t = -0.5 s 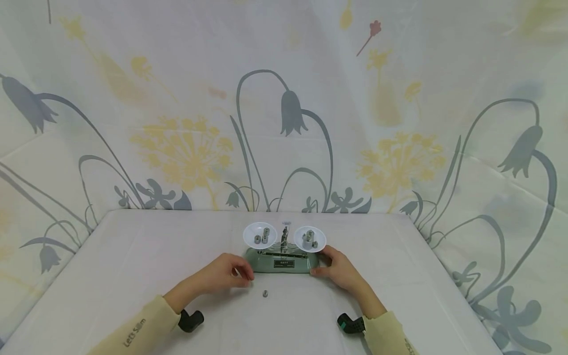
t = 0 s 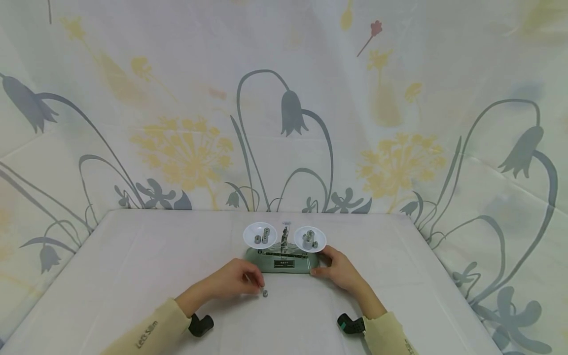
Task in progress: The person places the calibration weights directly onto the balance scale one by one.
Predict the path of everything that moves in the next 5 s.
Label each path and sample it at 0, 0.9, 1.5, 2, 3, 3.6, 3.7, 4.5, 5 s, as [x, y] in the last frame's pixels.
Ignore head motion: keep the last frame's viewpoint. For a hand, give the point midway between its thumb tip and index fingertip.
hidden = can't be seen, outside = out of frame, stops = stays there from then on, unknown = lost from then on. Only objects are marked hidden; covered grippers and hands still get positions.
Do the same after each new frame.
small silver calibration weight: [265, 294] [265, 294] [263, 292] [254, 279] [239, 256] [237, 242] [238, 240] [248, 238] [255, 238]
left hand: [264, 288] [271, 295] [266, 291] [257, 277] [242, 256] [241, 242] [241, 240] [252, 239] [258, 239]

